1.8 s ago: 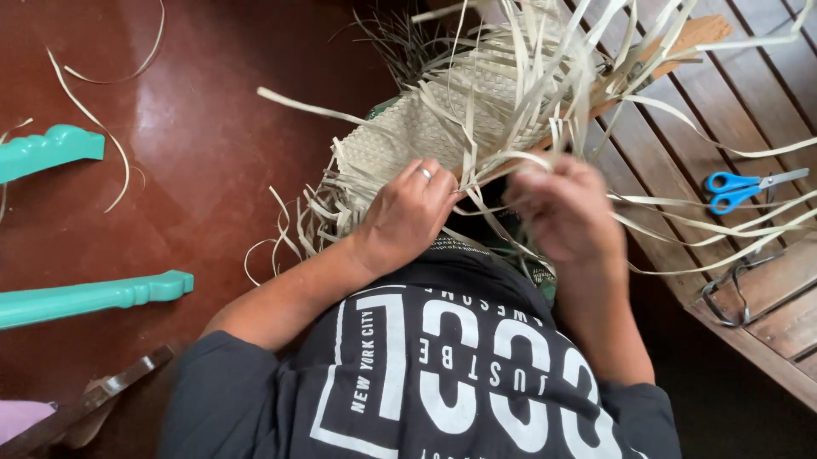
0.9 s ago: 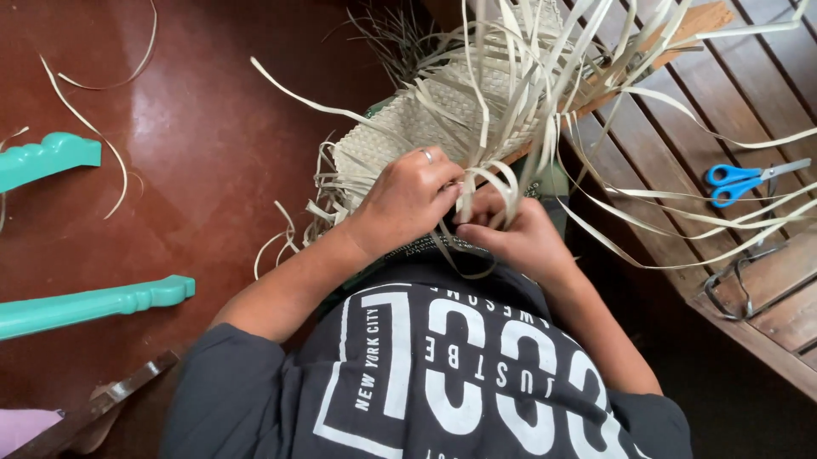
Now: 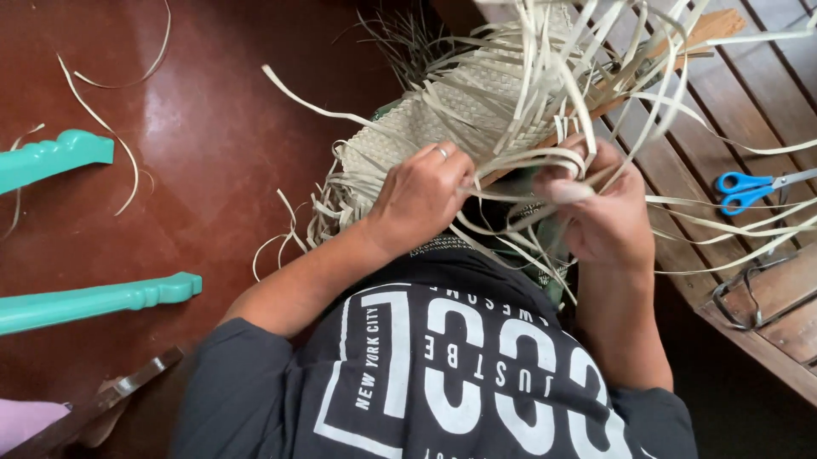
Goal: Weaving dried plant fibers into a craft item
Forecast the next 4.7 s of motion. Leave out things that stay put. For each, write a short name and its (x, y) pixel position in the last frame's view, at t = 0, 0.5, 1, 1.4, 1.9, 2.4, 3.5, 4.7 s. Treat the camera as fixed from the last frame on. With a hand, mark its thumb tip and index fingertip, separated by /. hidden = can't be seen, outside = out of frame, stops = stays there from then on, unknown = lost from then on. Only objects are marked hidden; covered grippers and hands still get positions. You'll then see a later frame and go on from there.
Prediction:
woven palm-fiber mat with loose strands: (457, 115) (458, 113) (466, 111) (465, 114) (468, 110) (468, 114) (453, 124) (424, 130)
right hand: (531, 184)/(551, 166) (494, 191)/(504, 182) (506, 193)/(521, 186) (489, 174)/(488, 172) (484, 169)/(500, 159) (508, 225)/(527, 178) (586, 302)/(576, 301) (444, 174)/(457, 114)

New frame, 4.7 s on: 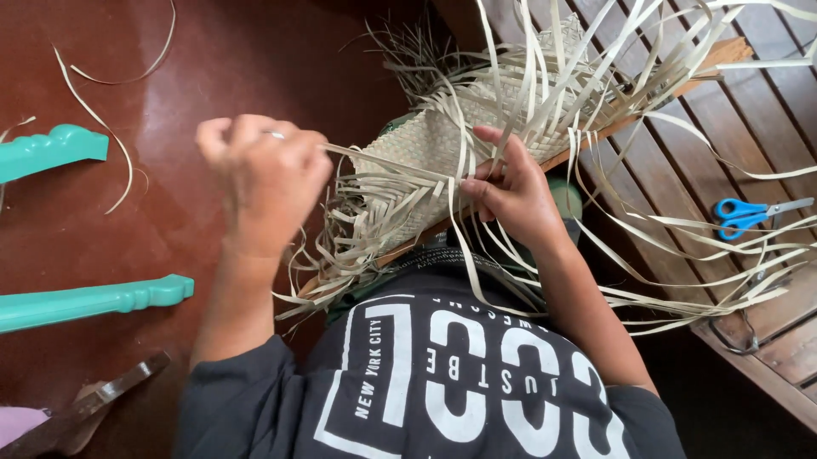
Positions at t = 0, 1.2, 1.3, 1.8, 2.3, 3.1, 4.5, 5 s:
left hand: (315, 150)/(322, 154) (481, 213)/(478, 203) (485, 234)/(493, 231) (460, 223)/(497, 219) (479, 188)/(490, 163) (401, 161)/(404, 165) (454, 163)/(451, 179) (446, 177)/(442, 166)
right hand: (465, 186)/(481, 128) (501, 167)/(518, 174) (498, 167)/(516, 176) (489, 178)/(492, 167) (496, 167)/(505, 164) (491, 175)/(498, 177) (469, 177)/(472, 179) (509, 192)/(503, 196)

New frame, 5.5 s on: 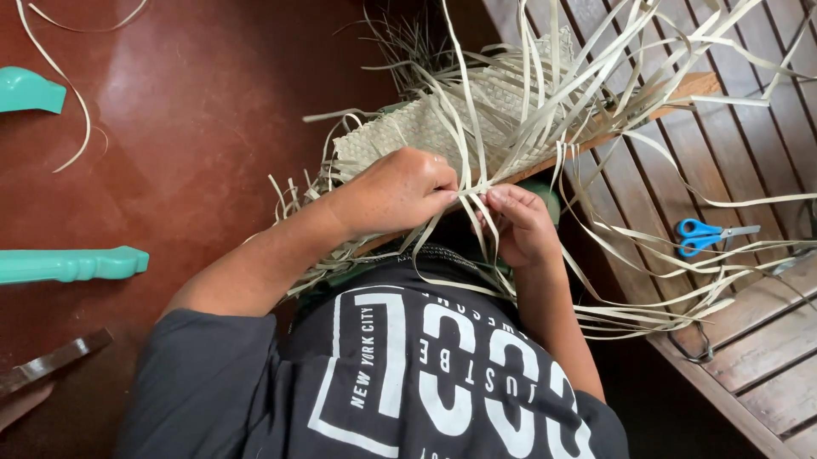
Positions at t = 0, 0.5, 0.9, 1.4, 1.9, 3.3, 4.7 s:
left hand: (455, 192)/(443, 206) (461, 209)/(446, 213) (460, 217)/(449, 226) (467, 217)/(449, 219) (464, 216)/(451, 225) (449, 203)/(464, 191) (463, 192)/(468, 189)
right hand: (493, 195)/(485, 199) (479, 209)/(476, 211) (477, 215)/(487, 207) (478, 271)/(487, 263) (473, 235)/(477, 228) (449, 236)/(450, 222) (480, 229)/(486, 225)

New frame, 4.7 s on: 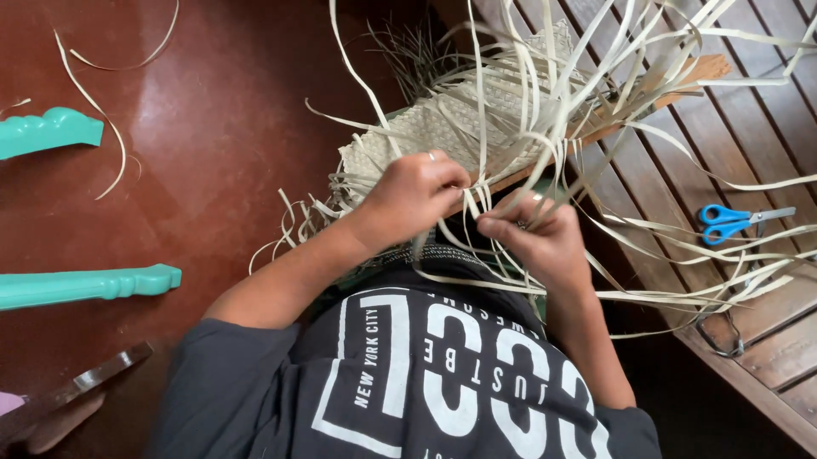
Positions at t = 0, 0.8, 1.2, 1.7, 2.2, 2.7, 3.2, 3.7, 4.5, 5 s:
woven palm-fiber mat with loose strands: (453, 134) (460, 130) (464, 126) (463, 125) (466, 129) (472, 120) stops
left hand: (459, 191)/(464, 188) (465, 187)/(466, 194) (473, 180)/(470, 180) (481, 186)/(471, 188) (479, 185)/(470, 182) (485, 184)/(478, 179) (479, 183)/(485, 179) (483, 181)/(475, 178) (488, 165)/(481, 170) (483, 171)/(478, 174)
right hand: (475, 226)/(481, 223) (491, 192)/(491, 191) (480, 191)/(493, 175) (476, 230)/(483, 221) (473, 211)/(478, 203) (523, 188)/(543, 177) (506, 174)/(517, 173) (496, 196)/(503, 187) (495, 167)/(505, 162) (522, 186)/(531, 177)

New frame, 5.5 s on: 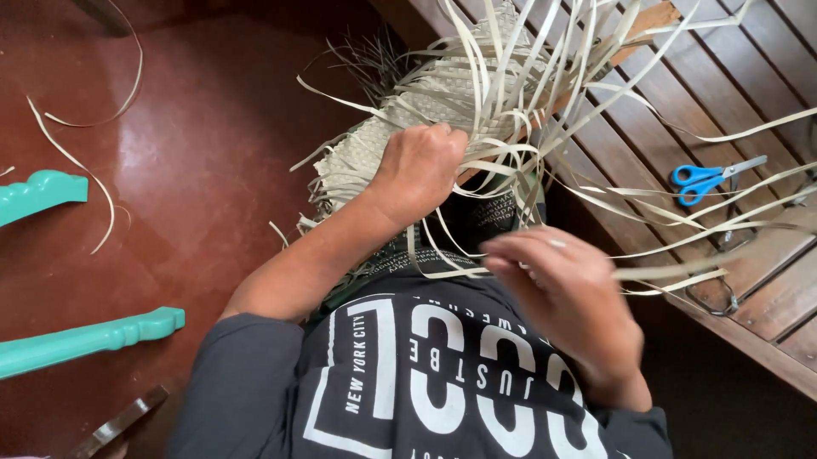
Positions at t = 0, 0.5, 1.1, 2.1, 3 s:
woven palm-fiber mat with loose strands: (428, 121) (420, 129) (401, 137) (397, 138) (394, 141)
left hand: (433, 154)/(445, 166) (467, 6)/(450, 29) (406, 173)/(430, 162) (414, 191)/(434, 184) (327, 173)/(320, 186)
right hand: (491, 257)/(496, 247) (503, 245)/(495, 245) (453, 161)/(459, 154) (447, 188)/(459, 170) (432, 173)/(443, 138)

